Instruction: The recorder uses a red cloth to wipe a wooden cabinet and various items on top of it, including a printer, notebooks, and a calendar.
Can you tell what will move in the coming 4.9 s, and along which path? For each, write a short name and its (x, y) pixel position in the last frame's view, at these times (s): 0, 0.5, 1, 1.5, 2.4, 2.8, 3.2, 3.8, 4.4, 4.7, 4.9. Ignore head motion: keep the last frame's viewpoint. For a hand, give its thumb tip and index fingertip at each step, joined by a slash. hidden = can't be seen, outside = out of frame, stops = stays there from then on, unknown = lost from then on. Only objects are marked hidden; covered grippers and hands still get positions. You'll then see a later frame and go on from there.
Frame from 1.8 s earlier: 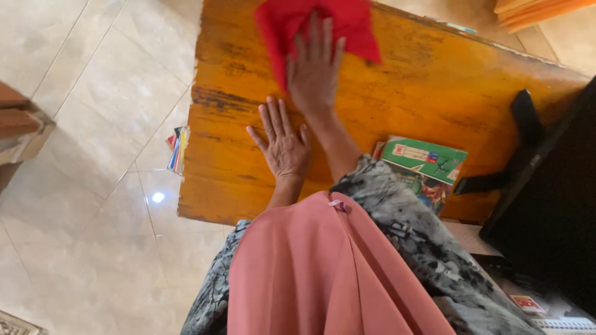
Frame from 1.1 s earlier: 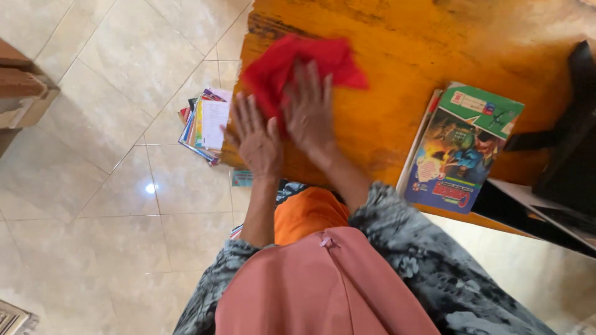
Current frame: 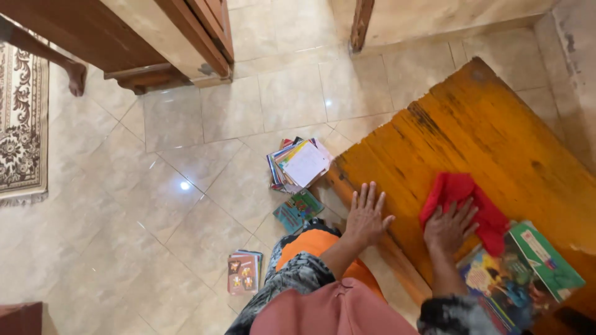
red cloth: (461, 207) (412, 251) (420, 225) (467, 212) (395, 189) (402, 153) (442, 108) (498, 83) (593, 188) (527, 151) (514, 188)
left hand: (394, 215)/(383, 189) (390, 206)/(383, 192) (402, 178)/(398, 157) (409, 172)/(409, 149) (384, 152)/(375, 134) (384, 151)/(371, 132) (414, 142)/(403, 121) (413, 138)/(407, 119) (421, 142)/(419, 123) (428, 143)/(423, 124) (425, 148)/(420, 128)
right hand: (433, 205)/(450, 196) (427, 233)/(432, 223) (403, 220)/(422, 207) (453, 204)/(476, 199) (368, 178)/(387, 161) (381, 155)/(394, 136) (423, 108)/(433, 91) (465, 72)/(478, 62) (579, 163)/outside (511, 146)/(535, 138) (499, 179)/(522, 175)

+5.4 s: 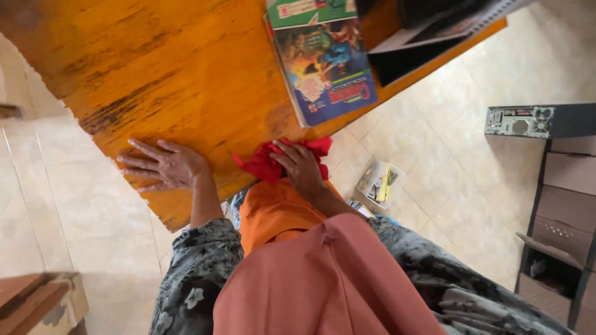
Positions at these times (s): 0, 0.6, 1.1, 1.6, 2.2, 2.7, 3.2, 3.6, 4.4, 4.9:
red cloth: (284, 160) (327, 65) (325, 85) (328, 20) (339, 80) (367, 123) (369, 112) (358, 116) (357, 110) (328, 75)
book stack with green and blue cover: (321, 58) (314, 63) (313, 64) (308, 71) (307, 69) (310, 69) (311, 68) (304, 68) (308, 66) (311, 64)
left hand: (156, 141)/(125, 142) (312, 116)/(290, 101) (322, 124)/(300, 109) (319, 123)/(296, 109) (315, 123)/(294, 110) (316, 119)/(290, 106) (316, 120)/(287, 105) (308, 124)/(282, 107) (316, 122)/(290, 103) (312, 125)/(290, 104)
right hand: (285, 165)/(270, 150) (322, 74)/(317, 50) (321, 97)/(313, 73) (324, 35)/(324, 3) (337, 102)/(331, 76) (388, 120)/(379, 110) (391, 117)/(389, 92) (373, 110)/(374, 83) (376, 108)/(381, 74) (353, 85)/(342, 57)

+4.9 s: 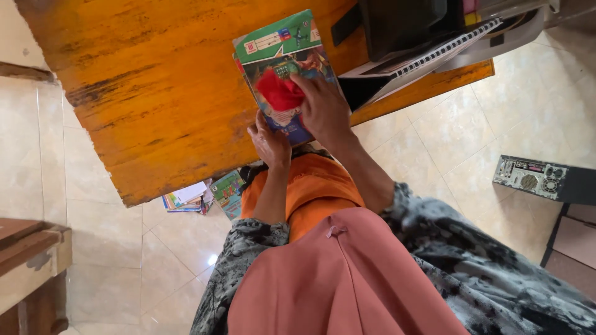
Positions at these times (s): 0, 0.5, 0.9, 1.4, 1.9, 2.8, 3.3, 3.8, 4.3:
red cloth: (282, 91) (295, 83) (288, 80) (251, 74) (199, 129) (198, 168) (210, 164) (201, 182) (213, 177)
book stack with green and blue cover: (291, 79) (288, 76) (288, 78) (293, 80) (295, 97) stops
left hand: (276, 134)/(257, 111) (285, 131)/(258, 112) (283, 131)/(255, 111) (280, 136)/(254, 112) (167, 161)/(146, 157) (169, 167)/(141, 162) (173, 173)/(142, 168) (169, 185)/(147, 170) (182, 201)/(169, 178)
right hand: (306, 104)/(297, 77) (297, 102)/(286, 78) (284, 96)/(275, 72) (249, 86)/(231, 69) (191, 151)/(183, 128) (193, 185)/(187, 164) (202, 178)/(198, 163) (194, 192)/(191, 179) (200, 191)/(219, 176)

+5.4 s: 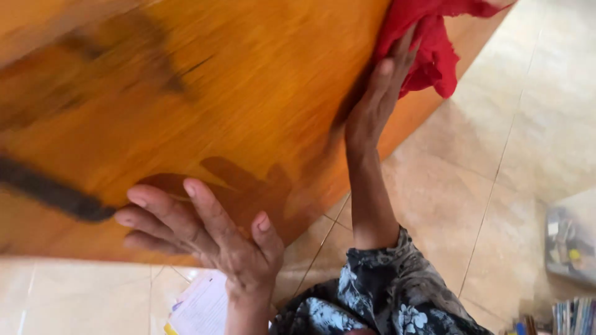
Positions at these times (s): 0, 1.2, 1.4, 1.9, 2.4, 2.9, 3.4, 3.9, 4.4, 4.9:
red cloth: (424, 42) (35, 207) (29, 210) (343, 148) (340, 192) (314, 266) (329, 267) (365, 306) (394, 254) (460, 226)
thin teal and green illustrated book: outside outside outside outside outside outside (298, 316) (329, 284) (337, 287) (359, 234)
left hand: (255, 213)/(188, 178) outside outside (183, 332)/(143, 298) (203, 301)/(163, 294) (282, 307)/(269, 296) (283, 289)/(277, 288) (290, 299)/(292, 294) (296, 312)/(296, 305) (352, 275)/(359, 269)
right hand: (383, 68)/(403, 33) (19, 285)/outside outside (311, 167)/(331, 144) (300, 197)/(309, 177) (313, 276)/(302, 278) (325, 254)/(332, 260) (347, 276)/(349, 277) (359, 260)/(359, 241) (465, 220)/(455, 212)

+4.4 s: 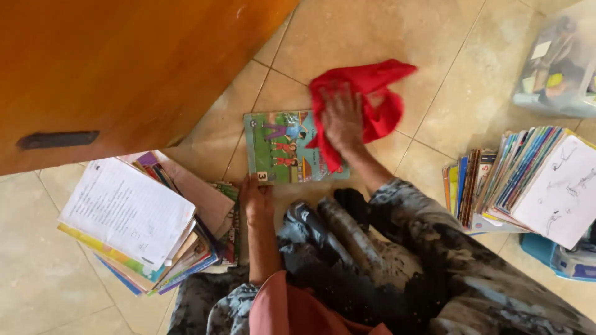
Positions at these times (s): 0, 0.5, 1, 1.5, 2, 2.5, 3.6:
red cloth: (361, 102) (453, 53) (314, 98) (298, 111) (335, 90) (372, 144) hidden
thin teal and green illustrated book: (296, 147) (318, 76) (298, 131) (307, 111) (295, 129) (341, 121) hidden
left hand: (253, 177)/(253, 170) (310, 134)/(318, 125) (300, 178)/(304, 165) (309, 180)/(304, 162) (303, 179)/(305, 162) (318, 128)/(313, 107) unknown
right hand: (320, 114)/(320, 90) (462, 43)/(450, 34) (290, 121)/(276, 101) (284, 145)/(266, 128) (316, 121)/(310, 93) (394, 111)/(375, 102) unknown

